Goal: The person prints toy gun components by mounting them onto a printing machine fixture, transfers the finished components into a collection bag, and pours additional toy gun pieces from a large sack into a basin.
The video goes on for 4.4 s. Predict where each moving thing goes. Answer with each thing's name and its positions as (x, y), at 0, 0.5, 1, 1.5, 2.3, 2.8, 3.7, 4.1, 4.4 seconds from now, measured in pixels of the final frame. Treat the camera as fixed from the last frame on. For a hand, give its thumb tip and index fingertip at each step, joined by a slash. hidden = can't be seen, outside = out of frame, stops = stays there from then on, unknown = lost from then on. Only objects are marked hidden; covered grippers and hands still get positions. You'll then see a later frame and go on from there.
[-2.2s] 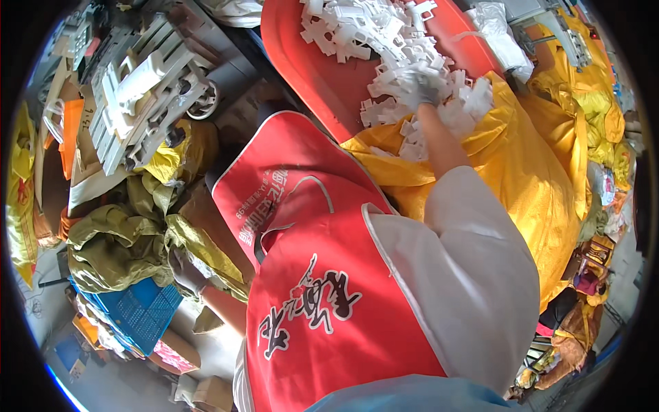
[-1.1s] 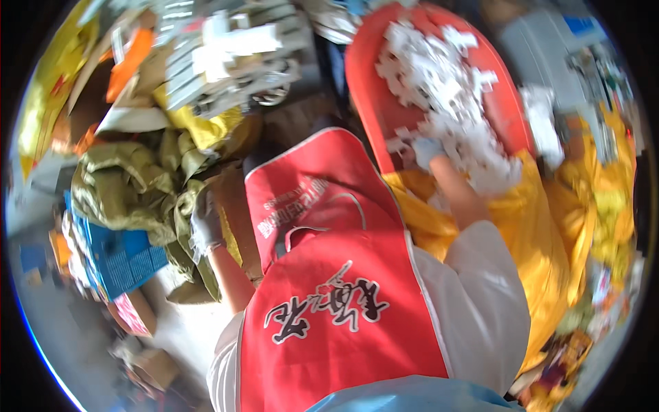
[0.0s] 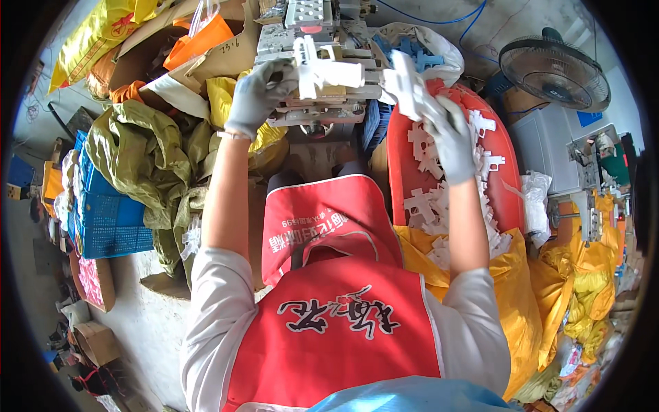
white toy gun: (324, 72) (185, 180) (200, 241) hidden hidden hidden hidden hidden hidden
white toy gun: (409, 88) (327, 72) stops
left hand: (288, 87)/(285, 70) (185, 206)/(178, 200) (190, 247)/(186, 243) (280, 185)/(279, 180) (315, 175)/(314, 171) (300, 182)/(299, 179) (285, 198)/(284, 193) (288, 197)/(286, 191) (285, 184)/(285, 179)
right hand: (438, 114)/(436, 100) (362, 84)/(356, 70) (405, 191)/(407, 186) (371, 247)/(377, 243) (374, 248)/(376, 241) (379, 247)/(381, 239) (463, 194)/(463, 189) (435, 224)/(446, 216) (430, 224)/(436, 217)

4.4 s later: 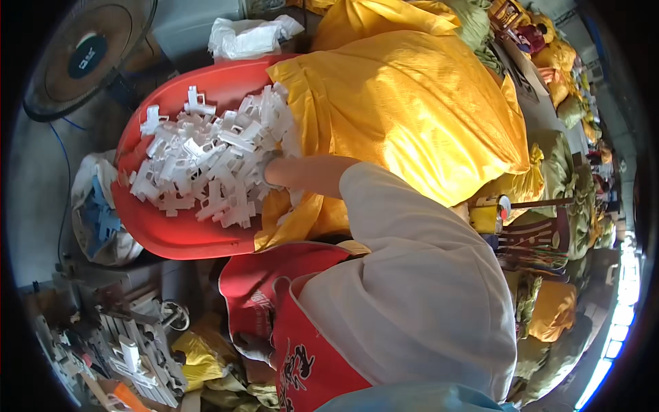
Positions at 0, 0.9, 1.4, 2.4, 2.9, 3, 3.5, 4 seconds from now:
white toy gun: (131, 360) (131, 360) (131, 360) outside (310, 390) (309, 387) (309, 387) hidden
white toy gun: hidden (205, 153) (168, 205) (125, 343) (133, 367) stops
pile of white toy guns: (211, 160) (193, 197) stops
green woven collection sack: (257, 393) (257, 393) (257, 393) (257, 393) (257, 393) (257, 393) (306, 387) (315, 395)
left hand: (238, 335)/(234, 333) (170, 395)/(158, 397) (150, 377)/(135, 379) outside (319, 404)/(322, 406) (327, 401)/(330, 404) (341, 386)/(344, 385) (369, 403)/(373, 408)
right hand: (262, 182)/(256, 173) (233, 137)/(209, 136) (199, 188)/(180, 183) (129, 329)/(117, 333) (132, 346)/(119, 350) (148, 355)/(134, 359) (254, 368)/(251, 371) (289, 379)/(299, 395)

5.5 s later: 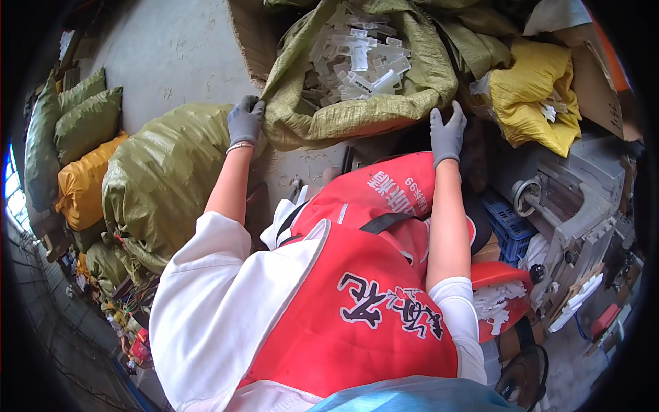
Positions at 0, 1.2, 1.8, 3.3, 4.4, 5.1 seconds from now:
green woven collection sack: (355, 72) (349, 66) (353, 73) (362, 84) (415, 94) (415, 94)
left hand: (261, 101)/(257, 101) (253, 90)/(255, 88) (253, 92)/(259, 95) (248, 105)/(256, 105) (349, 108)/(360, 95) (454, 202)/(461, 203)
right hand: (435, 108)/(453, 103) (468, 91)/(451, 90) (454, 109)/(449, 109) (443, 114)/(421, 106) (479, 128)/(479, 127) (392, 296)/(393, 296)

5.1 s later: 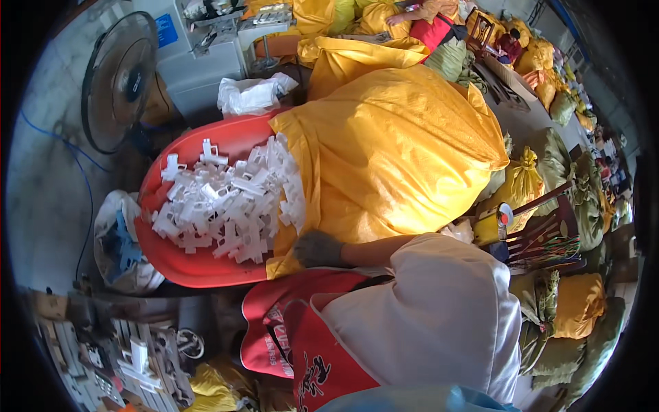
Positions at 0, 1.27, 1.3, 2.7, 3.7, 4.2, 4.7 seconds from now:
pile of white toy guns: (229, 201) (229, 201) (229, 201) (229, 201) (227, 211) (230, 213) (227, 225)
left hand: (251, 327)/(244, 322) (248, 329)/(243, 330) (248, 328)/(243, 329) (250, 330)/(244, 332) (257, 342)/(253, 343) (276, 372)/(272, 372) (271, 363)/(266, 364)
right hand: (303, 257)/(302, 252) (299, 264)/(299, 259) (299, 264)/(300, 258) (267, 240)/(264, 234) (226, 176)/(223, 170) (221, 175)/(225, 172) (230, 198)/(223, 204)

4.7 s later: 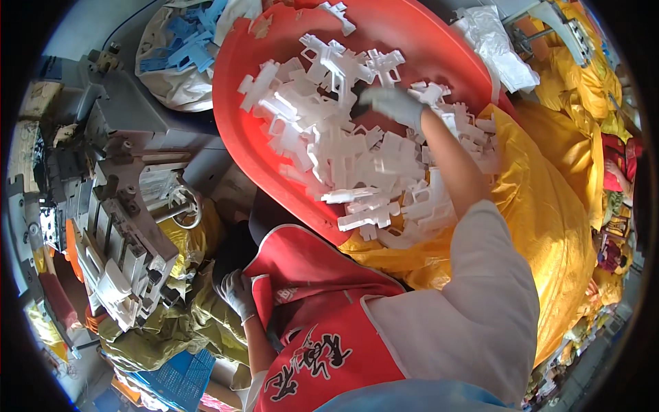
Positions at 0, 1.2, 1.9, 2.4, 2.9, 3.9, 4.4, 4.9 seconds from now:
white toy gun: (338, 16) (401, 30) (339, 69) (370, 92) hidden hidden hidden hidden
pile of white toy guns: (350, 139) (363, 119) stops
left hand: (244, 277)/(238, 272) (245, 283)/(240, 277) (254, 272)/(248, 266) (226, 280)/(221, 272) (238, 260)/(232, 254) (255, 237)/(249, 234) (256, 256)/(252, 254) (172, 316)/(161, 307)
right hand: (375, 104)/(361, 100) (406, 47)/(408, 41) (373, 121)/(371, 98) (375, 118)/(374, 103) (377, 172)/(385, 155) (370, 190)/(377, 170) (355, 186)/(359, 167) (391, 165)/(396, 144)

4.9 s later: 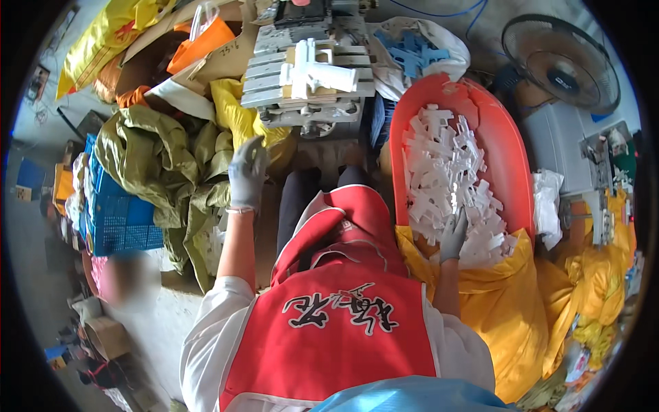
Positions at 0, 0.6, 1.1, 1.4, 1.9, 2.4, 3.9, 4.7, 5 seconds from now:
white toy gun: hidden hidden hidden (434, 197) (430, 177) (441, 136) (322, 76) stops
white toy gun: hidden hidden hidden hidden hidden hidden hidden (428, 218) (435, 195)
left hand: (261, 149)/(260, 137) (259, 120)/(259, 105) (261, 119)/(259, 102) (254, 122)/(254, 106) (277, 92)/(274, 74) (289, 84)/(288, 60) (249, 197)/(247, 192) (253, 191)/(252, 184) (240, 126)/(240, 114)
right hand: (452, 217)/(462, 208) (426, 226)/(435, 212) (428, 223)/(436, 211) (436, 213)/(443, 200) (436, 197)/(441, 182) (449, 161)/(447, 146) (433, 216)/(434, 201) (418, 222)/(429, 204) (432, 210)/(439, 194)

